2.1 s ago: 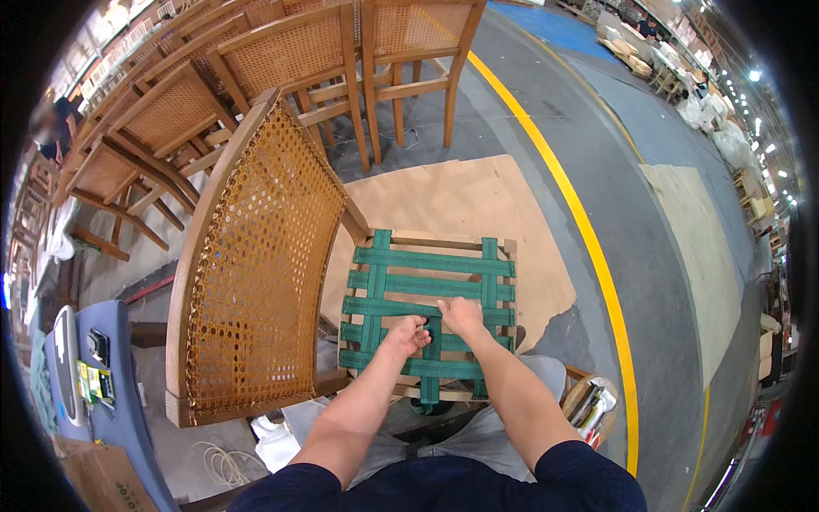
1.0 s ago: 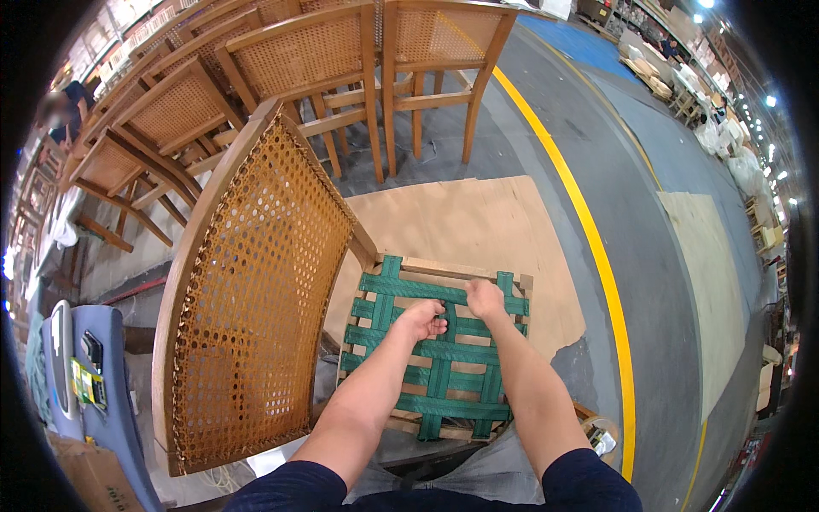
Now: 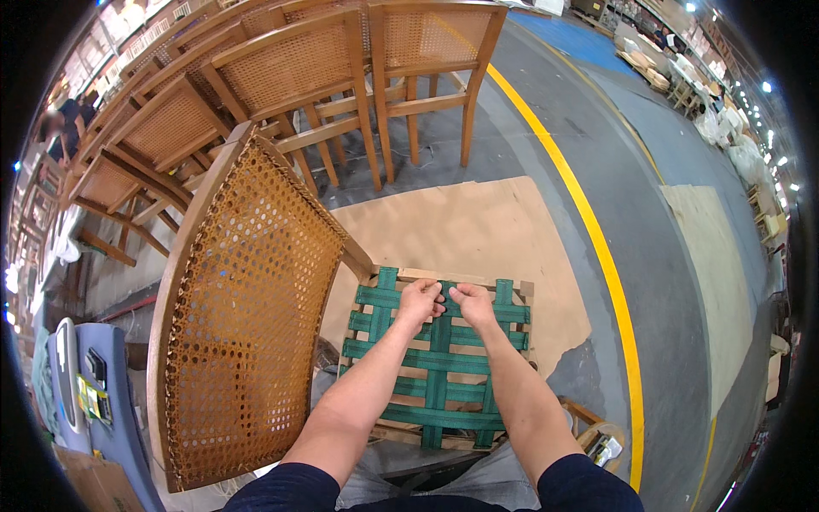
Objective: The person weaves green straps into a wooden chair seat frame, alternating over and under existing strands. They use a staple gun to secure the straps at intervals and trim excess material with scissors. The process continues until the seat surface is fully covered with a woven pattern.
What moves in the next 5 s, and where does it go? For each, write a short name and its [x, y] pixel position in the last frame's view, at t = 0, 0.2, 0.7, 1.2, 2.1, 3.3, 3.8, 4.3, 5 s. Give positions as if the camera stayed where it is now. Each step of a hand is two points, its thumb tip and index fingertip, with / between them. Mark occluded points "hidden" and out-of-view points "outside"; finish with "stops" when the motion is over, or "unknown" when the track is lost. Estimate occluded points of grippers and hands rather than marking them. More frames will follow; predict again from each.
pneumatic staple gun: [603, 447] [603, 447] [603, 447] [603, 447] [603, 447] [523, 322] [473, 297] [466, 296] [457, 299]
left hand: [439, 283]/[440, 283] [442, 283]/[442, 291] [441, 286]/[438, 282] [446, 301]/[444, 282] [453, 304]/[447, 276] [455, 304]/[448, 275] [458, 306]/[452, 276] [451, 302]/[447, 277] [446, 298]/[443, 294]
right hand: [448, 288]/[450, 289] [454, 289]/[457, 283] [453, 295]/[455, 290] [455, 279]/[458, 278] [597, 469]/[603, 471] [521, 294]/[526, 300] [462, 269]/[468, 285] [455, 273]/[460, 285] [448, 275]/[454, 286]

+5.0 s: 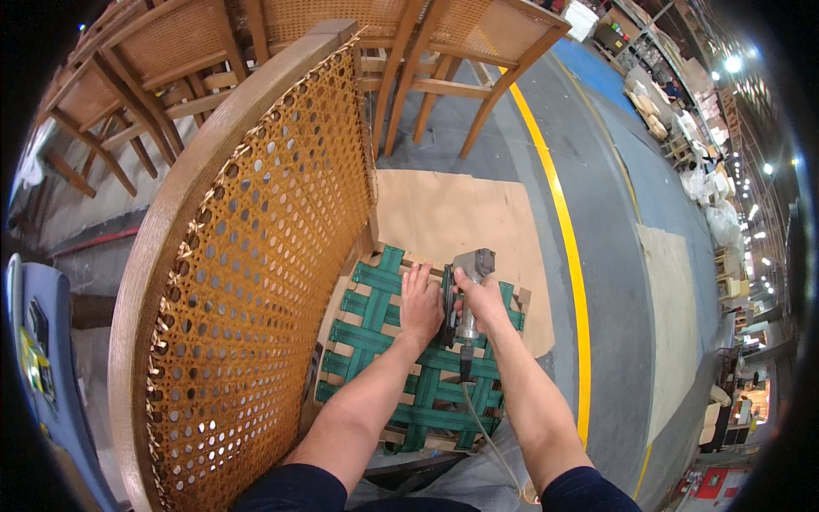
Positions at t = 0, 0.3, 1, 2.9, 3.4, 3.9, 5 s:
wooden chair with cane back: [343, 324] [343, 324] [343, 324] [348, 286] [359, 288] [348, 295] [348, 295]
green webbing strap: [430, 366] [432, 366] [429, 360] [429, 360] [424, 373] [410, 384] [412, 389]
pneumatic staple gun: [466, 294] [467, 295] [553, 356] [553, 473] stops
left hand: [441, 290]/[438, 285] [441, 289]/[438, 285] [434, 289]/[428, 268] [420, 389]/[415, 382] [435, 389]/[435, 391] [421, 432]/[416, 439] [405, 369]/[418, 370]
right hand: [455, 267]/[457, 279] [458, 271]/[459, 280] [548, 324]/[546, 325] [505, 339]/[511, 331] [489, 385]/[484, 378] [404, 400]/[403, 395] [391, 384]/[400, 381]

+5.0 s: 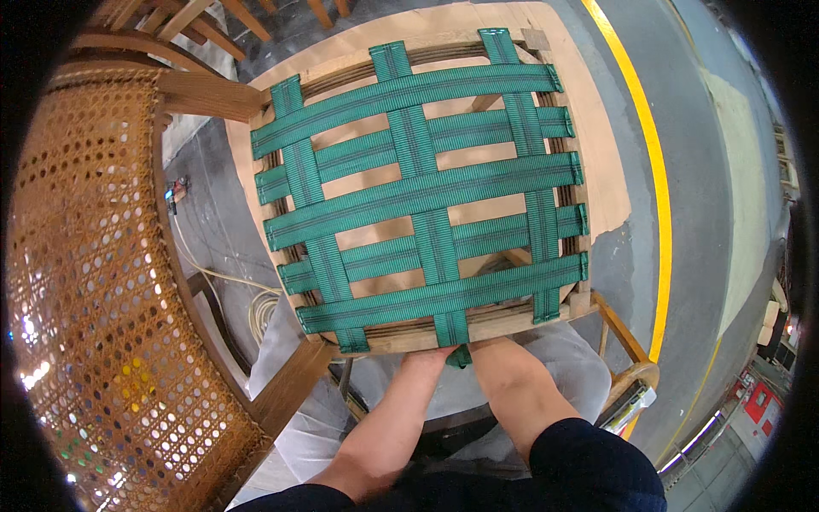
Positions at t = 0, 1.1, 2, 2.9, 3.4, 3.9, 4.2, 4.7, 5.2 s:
green webbing strap: [447, 301] [425, 293] [450, 279] [470, 276] [469, 273] [470, 272] [473, 291] [437, 351] [426, 344]
pneumatic staple gun: [627, 407] [627, 407] [638, 421] [492, 405] [478, 412] [476, 434] [537, 481] [513, 467] [483, 438]
left hand: [426, 284]/[444, 282] [425, 254]/[432, 257] [454, 256]/[455, 260] [472, 270]/[475, 264] [462, 261]/[472, 257] [457, 261]/[474, 265] [466, 321]/[461, 325] [451, 322]/[460, 331] [450, 280]/[458, 295]
right hand: [426, 290]/[438, 283] [458, 352]/[467, 332] [640, 414]/[655, 400] [480, 373]/[486, 371] [469, 374]/[476, 370] [471, 387]/[477, 385] [531, 414]/[534, 405] [505, 390]/[511, 385] [482, 364]/[489, 362]

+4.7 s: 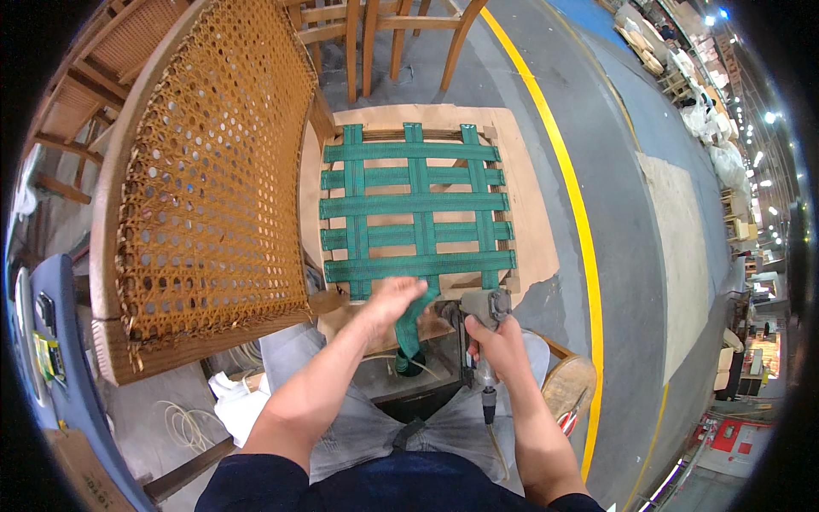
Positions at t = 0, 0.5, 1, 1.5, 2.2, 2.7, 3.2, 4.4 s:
green webbing strap: [412, 314] [404, 311] [402, 311] [399, 311] [391, 319] [384, 322] [414, 330] [399, 313]
pneumatic staple gun: [482, 330] [454, 310] [443, 310] [447, 326] [604, 411] [600, 405] [583, 403] [583, 403]
red-handled scissors: [568, 419] [568, 419] [568, 419] [568, 419] hidden hidden [557, 408] [461, 299]
left hand: [424, 289]/[428, 299] [425, 261]/[428, 276] [424, 261]/[429, 276] [424, 265]/[426, 275] [408, 299]/[400, 277] [409, 291]/[401, 275] [416, 315]/[419, 317] [416, 270]/[422, 279]
right hand: [465, 318]/[468, 321] [447, 308]/[451, 312] [438, 310]/[442, 313] [458, 313]/[461, 317] [585, 374]/[574, 374] [565, 378]/[562, 382] [547, 419]/[567, 408] [468, 315]/[473, 287]

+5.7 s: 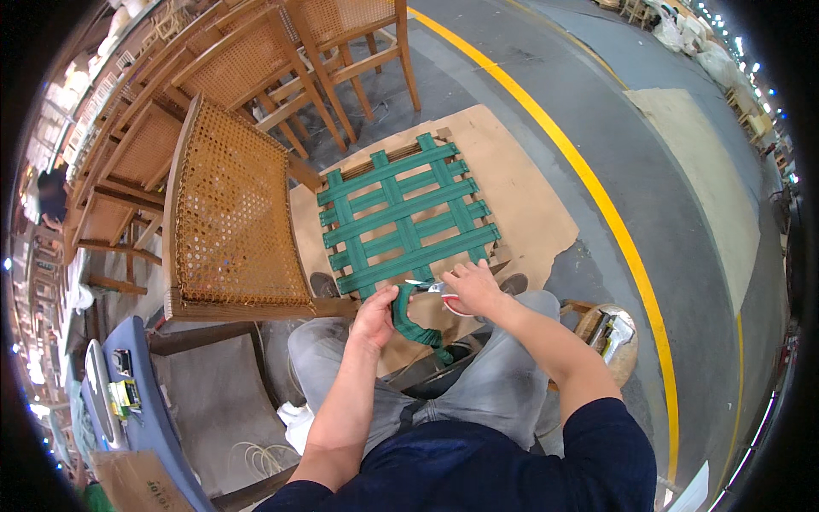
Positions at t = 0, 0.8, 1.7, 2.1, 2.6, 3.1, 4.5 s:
green webbing strap: [404, 323] [410, 319] [400, 321] [424, 304] [406, 306] [397, 282] [386, 264]
red-handled scissors: [439, 292] [614, 364] [624, 358] [624, 358] hidden hidden hidden
left hand: [393, 285]/[402, 284] [390, 277]/[392, 273] [382, 286]/[384, 284] [393, 276]/[391, 274] [404, 302]/[407, 292] [375, 253]/[380, 247] [373, 244]/[366, 227]
right hand: [447, 304]/[448, 280] [607, 371]/[621, 364] [577, 273]/[584, 257] [412, 255]/[414, 255] [389, 260]/[394, 264] [382, 224]/[385, 220] [381, 199]/[385, 205]

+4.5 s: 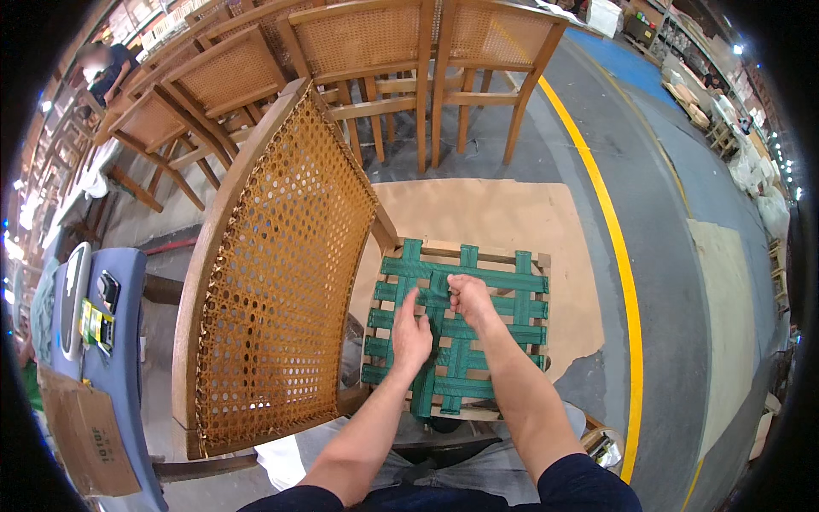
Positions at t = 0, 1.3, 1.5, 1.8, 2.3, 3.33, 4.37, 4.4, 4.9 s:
pneumatic staple gun: [601, 447] [601, 447] [601, 447] hidden hidden [588, 468] [476, 263] stops
left hand: [425, 319]/[424, 299] [442, 289]/[440, 277] [435, 289]/[435, 278] [434, 279]/[428, 262] [447, 266]/[441, 244] [442, 259]/[435, 238] [446, 267]/[443, 246] stops
right hand: [449, 275]/[450, 283] [455, 287]/[456, 282] [448, 288]/[451, 283] [448, 249]/[450, 249] [446, 241]/[448, 239] [593, 462]/[601, 459] [461, 243]/[464, 249] [458, 242]/[461, 248] [448, 245]/[453, 251]

